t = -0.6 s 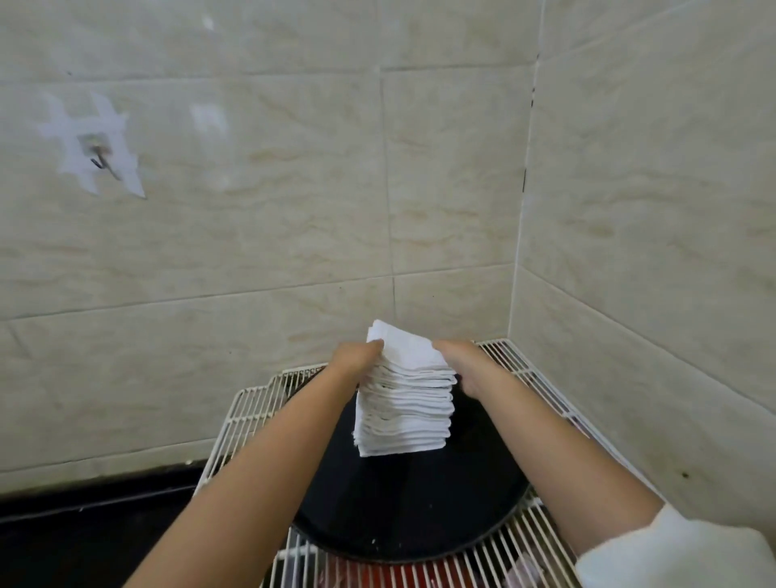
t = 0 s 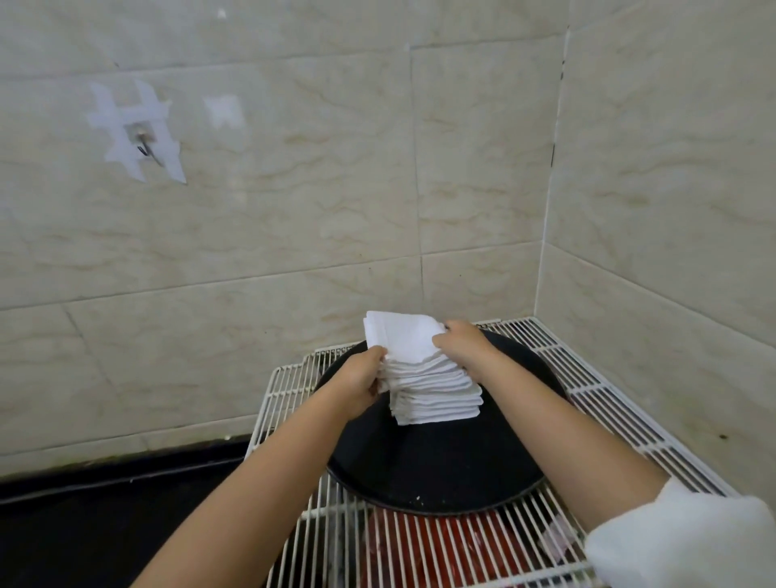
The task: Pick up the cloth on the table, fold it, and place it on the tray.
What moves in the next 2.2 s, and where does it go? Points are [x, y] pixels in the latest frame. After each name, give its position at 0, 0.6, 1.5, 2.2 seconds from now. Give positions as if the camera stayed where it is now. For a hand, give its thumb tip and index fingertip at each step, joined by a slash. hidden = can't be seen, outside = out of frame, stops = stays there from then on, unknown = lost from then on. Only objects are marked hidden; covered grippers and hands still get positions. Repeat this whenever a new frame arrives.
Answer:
left hand: [384, 359]/[391, 364] [390, 348]/[400, 358] [396, 329]/[406, 348] [389, 333]/[393, 317]
right hand: [438, 342]/[429, 342] [434, 337]/[418, 352] [444, 332]/[425, 343] [473, 332]/[470, 355]

